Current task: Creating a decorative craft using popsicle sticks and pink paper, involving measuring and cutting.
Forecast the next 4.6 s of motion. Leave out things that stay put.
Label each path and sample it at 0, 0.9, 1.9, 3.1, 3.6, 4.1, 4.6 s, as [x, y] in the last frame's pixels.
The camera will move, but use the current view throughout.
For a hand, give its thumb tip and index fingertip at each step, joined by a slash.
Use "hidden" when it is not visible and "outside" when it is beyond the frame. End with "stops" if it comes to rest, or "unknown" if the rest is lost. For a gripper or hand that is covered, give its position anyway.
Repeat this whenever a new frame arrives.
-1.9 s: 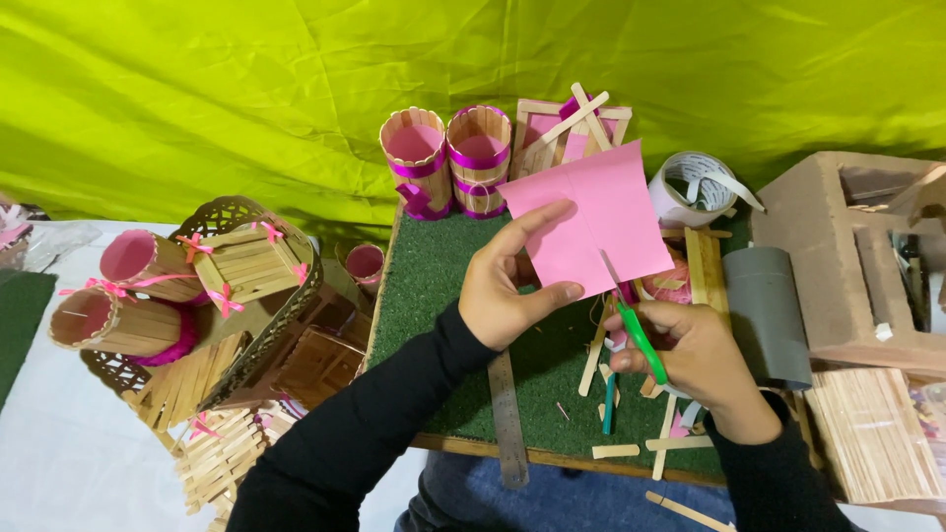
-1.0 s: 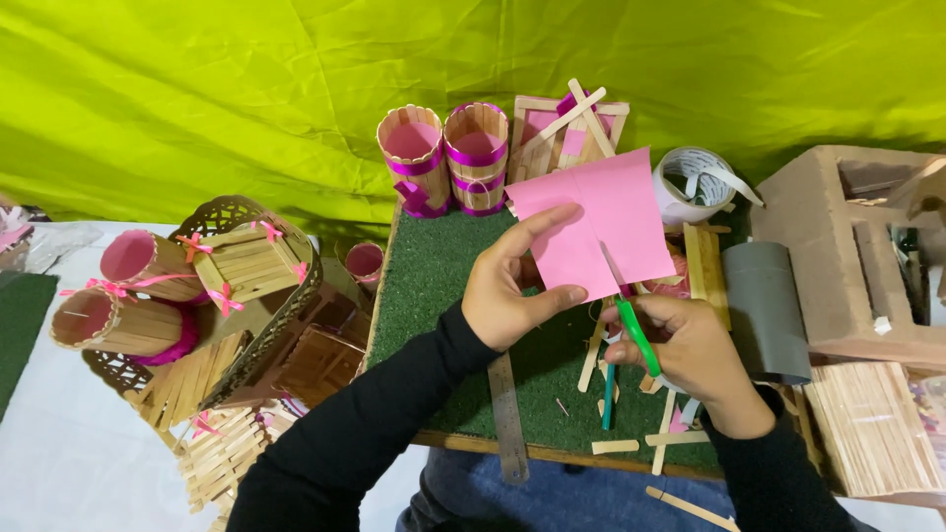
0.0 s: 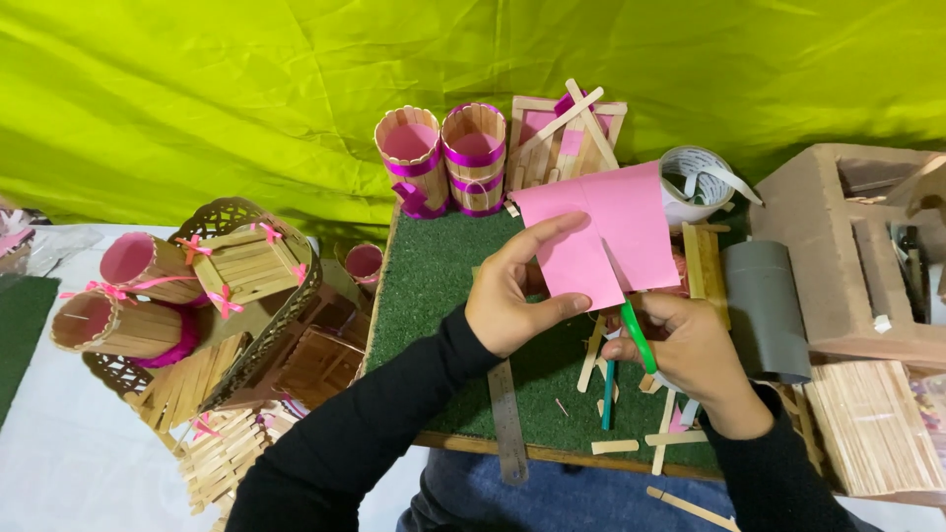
pink paper piece: [599, 236] [609, 243] [601, 255] [606, 263] [606, 267] [610, 272] [614, 274]
left hand: [586, 298]/[571, 213] [593, 306]/[582, 222] [575, 275]/[564, 212] [589, 293]/[579, 230] [593, 298]/[587, 236] [597, 302]/[593, 238] [600, 305]/[596, 240]
right hand: [594, 348]/[607, 326] [599, 349]/[607, 316] [592, 350]/[594, 307] [588, 342]/[598, 297] [590, 326]/[602, 306] [592, 325]/[600, 303] [596, 322]/[601, 297]

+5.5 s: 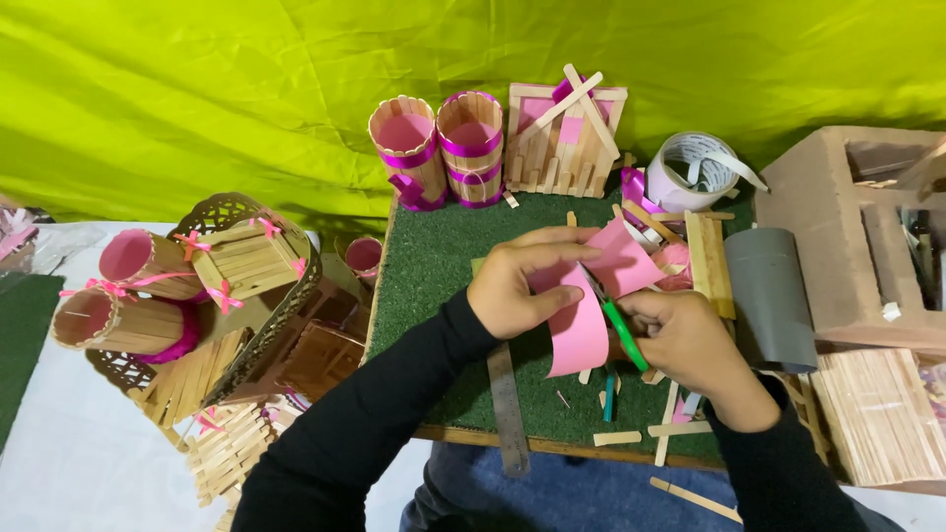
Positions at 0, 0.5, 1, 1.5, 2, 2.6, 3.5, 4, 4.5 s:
pink paper piece: [621, 259] [583, 228] [586, 253] [585, 216] [570, 194] [510, 144] [462, 135] [446, 130] [453, 130]
curled pink paper strip: [573, 318] [569, 293] [563, 308] [552, 304] stops
green-handled scissors: [610, 309] [710, 254] [715, 253] [718, 266] [693, 297] stops
small popsicle stick panel: [709, 262] [709, 262] [709, 262] [709, 262] [697, 259] [612, 233] [493, 220] [485, 211] [489, 210]
metal ruler: [500, 368] [500, 368] [500, 368] [500, 368] [500, 368] [500, 368] [494, 362] [650, 308] [703, 268]
left hand: [583, 289]/[598, 251] [548, 263]/[557, 212] [573, 273]/[562, 222] [554, 247]/[544, 194] [538, 237]/[525, 182] [532, 239]/[478, 157] [487, 211]/[431, 154] [473, 204]/[418, 154] [482, 205]/[426, 152]
right hand: [599, 347]/[602, 322] [715, 314]/[726, 268] [724, 292]/[722, 281] [736, 316]/[725, 300] [718, 292]/[717, 298] [681, 273]/[673, 266] [525, 464]/[502, 433] [702, 479]/[685, 437] [689, 370]/[670, 329]

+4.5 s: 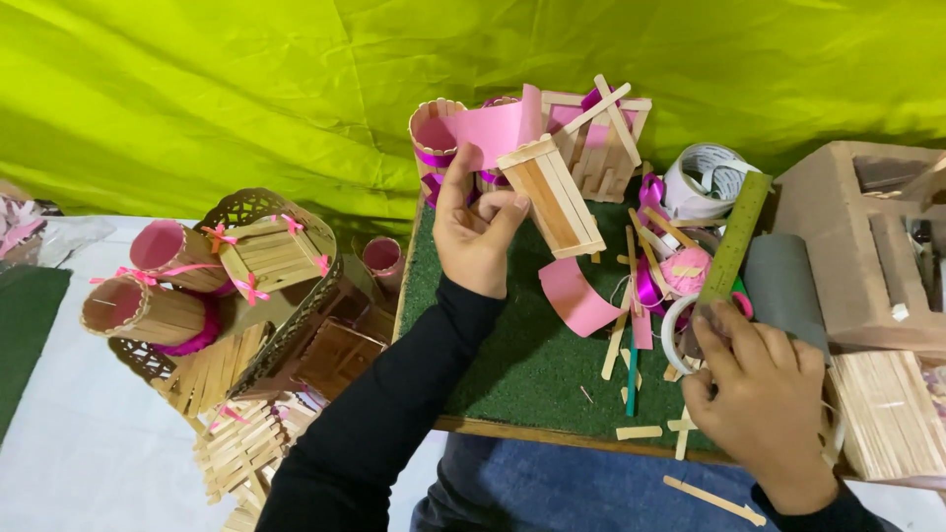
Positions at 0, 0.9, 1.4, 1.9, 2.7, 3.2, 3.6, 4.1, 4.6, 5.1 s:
pink paper piece: [494, 130] [566, 159] [627, 223] [601, 190] [601, 271] [647, 230] [651, 227] [650, 227] [624, 251] [615, 269]
curled pink paper strip: [575, 299] [675, 296] [729, 291] [779, 280] stops
small popsicle stick panel: [551, 198] [586, 239] [609, 296] [592, 291] [592, 291] [595, 284] [597, 277] [608, 218] [623, 224] [639, 257]
metal ruler: [727, 266] [745, 241] stops
left hand: [519, 201]/[465, 150] [558, 227]/[526, 159] [588, 264]/[589, 196] [566, 225]/[558, 174] [590, 256]/[563, 192] [593, 280]/[555, 249] [586, 305]/[563, 244] [566, 228]/[568, 214] [577, 231]/[563, 197] [587, 256]/[550, 199]
right hand: [713, 363]/[694, 324] [729, 345]/[720, 346] [762, 341]/[759, 343] [592, 304]/[640, 252] [650, 235]/[624, 212] [652, 232]/[671, 213] [631, 257]/[682, 199] [631, 271]/[679, 191] [623, 278]/[640, 205] [633, 288]/[662, 188]

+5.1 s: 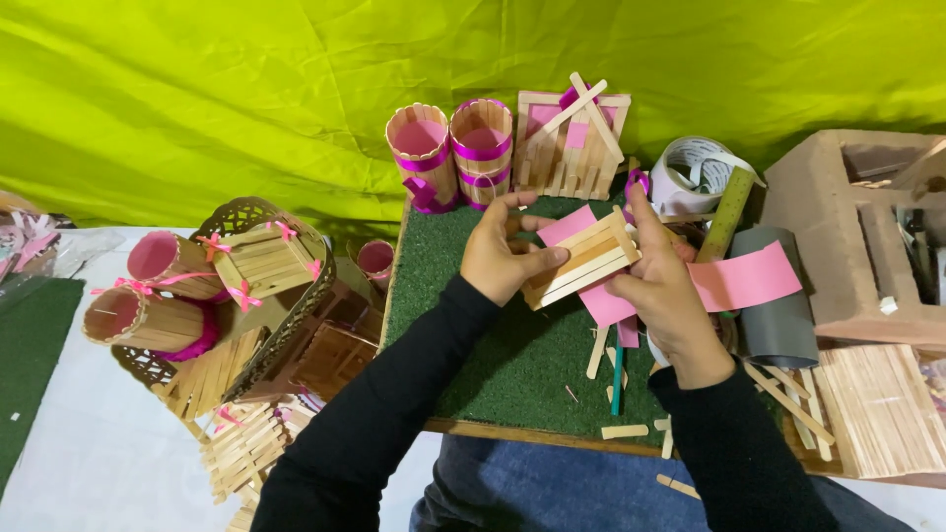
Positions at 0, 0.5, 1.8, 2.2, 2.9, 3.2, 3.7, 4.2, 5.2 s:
pink paper piece: [591, 267] [579, 248] [588, 241] [600, 248] [585, 277] [586, 271] [587, 261] [597, 239] [616, 231]
small popsicle stick panel: [581, 259] [567, 241] [583, 238] [583, 250] [562, 274] [566, 266] [573, 258] [587, 235] [585, 228]
left hand: [563, 256]/[528, 199] [551, 235]/[523, 197] [559, 233]/[548, 215] [552, 235]/[532, 204] [570, 254]/[555, 215] [573, 252]/[557, 218] [567, 250]/[531, 204] [569, 253]/[521, 206] [564, 247]/[521, 204]
right hand: [609, 286]/[635, 185] [593, 264]/[642, 180] [607, 241]/[654, 184] [612, 244]/[657, 184] [594, 262]/[629, 193] [588, 271]/[619, 199] [596, 255]/[630, 194] [618, 234]/[643, 203] [628, 231]/[650, 216]

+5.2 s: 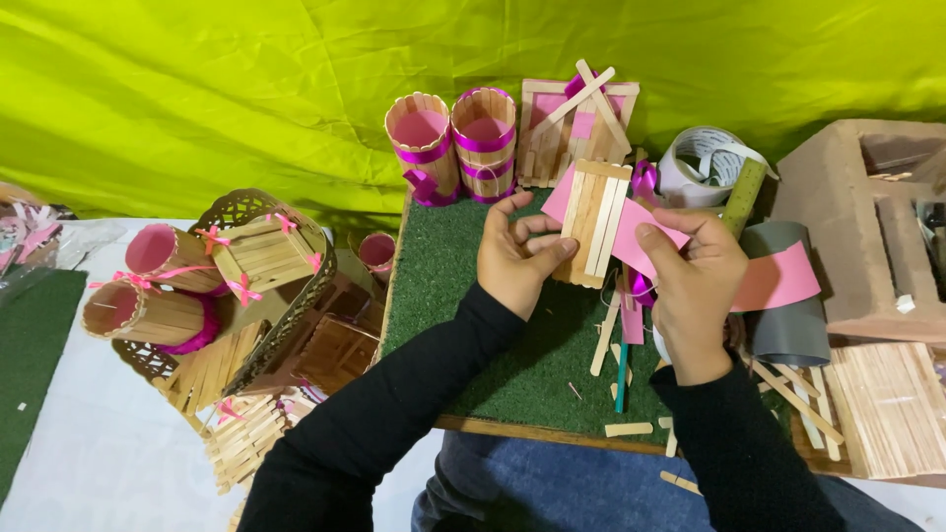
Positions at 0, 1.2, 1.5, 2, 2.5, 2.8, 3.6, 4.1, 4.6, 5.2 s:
pink paper piece: [624, 226] [647, 212] [630, 224] [605, 275] [587, 264] [561, 246] [582, 264] [581, 271] stops
small popsicle stick panel: [591, 225] [542, 216] [578, 278] [562, 289] stops
left hand: [569, 242]/[525, 197] [524, 228]/[509, 188] [558, 268]/[571, 254] [585, 252]/[586, 229] [593, 251]/[585, 224] [563, 235]/[550, 213] [591, 255]/[594, 235] [590, 261]/[588, 247] [593, 260]/[584, 239] [589, 255]/[579, 244]
right hand: [636, 227]/[659, 210] [670, 219]/[687, 192] [653, 224]/[665, 197] [613, 257]/[621, 207] [612, 242]/[622, 211] [702, 225]/[703, 203] [592, 274]/[599, 242] [589, 280]/[593, 251] [592, 273]/[592, 253] [593, 269]/[593, 260]

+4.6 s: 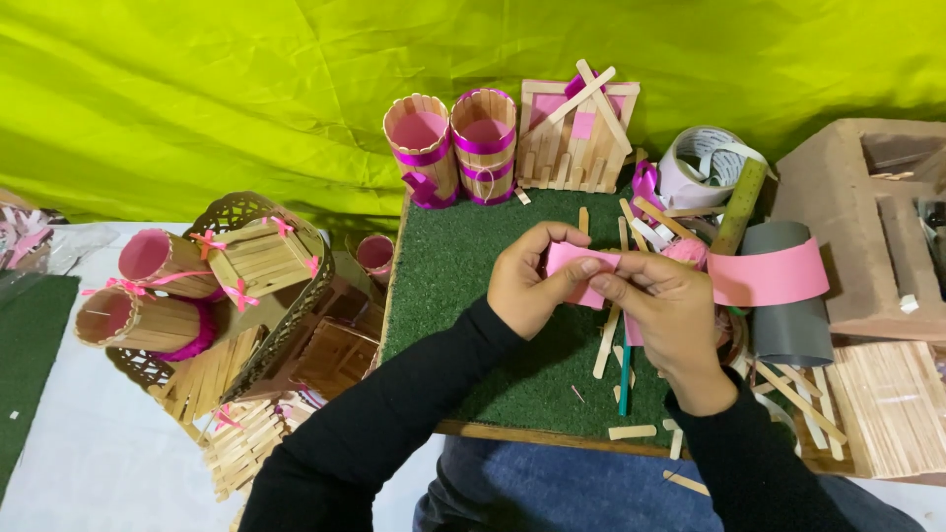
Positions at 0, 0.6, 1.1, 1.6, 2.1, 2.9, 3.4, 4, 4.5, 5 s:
pink paper piece: [582, 275] [578, 273] [580, 273] [594, 268] [586, 268] [575, 259] [559, 252] [555, 262] [554, 245] [557, 245]
green-handled scissors: hidden hidden hidden hidden hidden hidden hidden [718, 295] [749, 256] [783, 282]
left hand: [595, 261]/[585, 240] [591, 256]/[580, 245] [591, 256]/[578, 239] [590, 263]/[573, 236] [579, 247]/[569, 238] [575, 251]/[572, 243] [567, 248]/[540, 218] [566, 255]/[572, 239] [564, 258]/[569, 223] [574, 266]/[576, 230]
right hand: [594, 274]/[594, 254] [595, 270]/[595, 261] [594, 275]/[599, 259] [605, 267]/[619, 266] [604, 269]/[615, 271] [596, 276]/[614, 284] [719, 278]/[698, 261] [720, 311]/[735, 301] [778, 270]/[766, 252] [905, 254]/[866, 225]

